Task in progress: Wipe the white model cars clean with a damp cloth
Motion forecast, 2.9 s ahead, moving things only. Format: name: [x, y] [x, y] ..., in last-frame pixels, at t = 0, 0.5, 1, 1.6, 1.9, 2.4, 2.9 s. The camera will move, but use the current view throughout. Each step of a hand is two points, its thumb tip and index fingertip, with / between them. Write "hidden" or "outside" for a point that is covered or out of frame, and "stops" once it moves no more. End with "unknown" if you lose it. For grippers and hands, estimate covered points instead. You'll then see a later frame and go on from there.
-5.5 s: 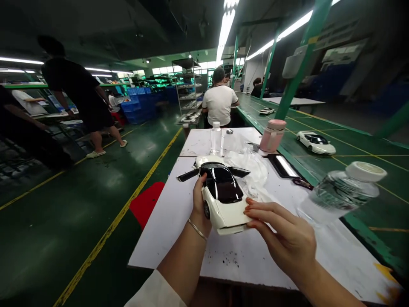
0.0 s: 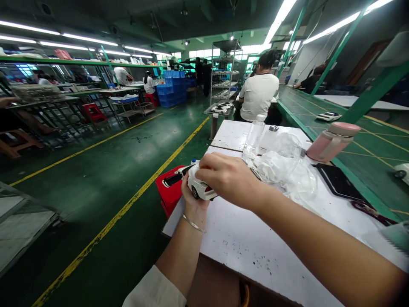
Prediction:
small white cloth: hidden [231, 161] [232, 192] [232, 195] stops
left hand: [188, 172]/[197, 169] [180, 172]/[191, 164] [175, 174]/[186, 162] stops
right hand: [204, 172]/[203, 179] [230, 153]/[225, 154] [233, 184]/[232, 185] stops

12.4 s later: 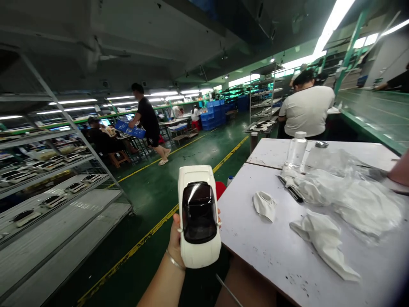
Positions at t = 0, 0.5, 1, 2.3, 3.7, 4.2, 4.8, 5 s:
white model car with black roof: [199, 215] [256, 193] [267, 184] [276, 188] [279, 190] [276, 189] stops
larger white wiping cloth: [323, 241] [323, 241] [322, 236] [324, 239] [324, 239] [339, 238] [308, 215] [290, 222]
left hand: [177, 212]/[211, 203] [236, 175]/[273, 178] [251, 172]/[275, 170] [256, 174]/[285, 172] [255, 174]/[288, 174] [254, 174]/[285, 173] [254, 175]/[275, 173] [255, 175]/[276, 174]

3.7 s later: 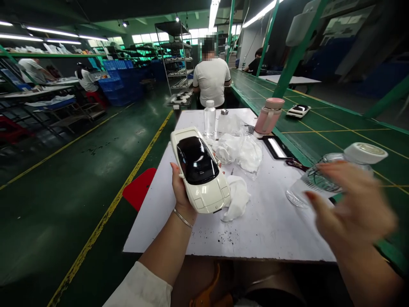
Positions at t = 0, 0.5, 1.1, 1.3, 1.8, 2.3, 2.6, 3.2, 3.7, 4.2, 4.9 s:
white model car with black roof: [199, 169] [197, 169] [194, 168] [195, 169] [193, 168] [192, 168] [193, 168] [193, 168] [198, 170] [197, 169] [208, 172]
larger white wiping cloth: [236, 197] [244, 191] [225, 189] [213, 204] [229, 185] [217, 194] [220, 185] [227, 185] [231, 185] [226, 189] [241, 174]
left hand: [172, 160]/[204, 149] [172, 160]/[201, 148] [173, 161]/[194, 150] [173, 161]/[195, 151] [171, 161]/[198, 151] [170, 161]/[198, 151] [171, 160]/[198, 150] [171, 161]/[201, 150] [176, 160]/[204, 150] [176, 160]/[202, 152] [183, 161]/[212, 154]
right hand: [280, 194]/[277, 176] [243, 187]/[249, 193] [226, 193]/[222, 192] [219, 204]/[214, 206] [230, 188]/[229, 187] [219, 195]/[209, 195] [222, 185]/[214, 184] [231, 186]/[223, 188] [231, 187]/[226, 187] [227, 191]/[220, 191] [236, 176]/[234, 170]

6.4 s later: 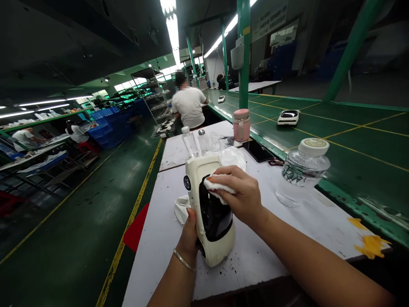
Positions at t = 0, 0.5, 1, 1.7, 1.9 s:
white model car with black roof: [212, 209] [202, 212] [205, 212] [210, 218] [207, 215]
larger white wiping cloth: [218, 187] [216, 197] [220, 195] [195, 196] [196, 212]
left hand: [189, 205]/[206, 192] [181, 196]/[214, 198] [185, 195]/[219, 198] [187, 192]/[210, 186] [184, 192]/[207, 188]
right hand: [213, 186]/[208, 181] [213, 196]/[207, 193] [216, 194]/[211, 191] [191, 195]/[190, 195] [193, 206]/[190, 208]

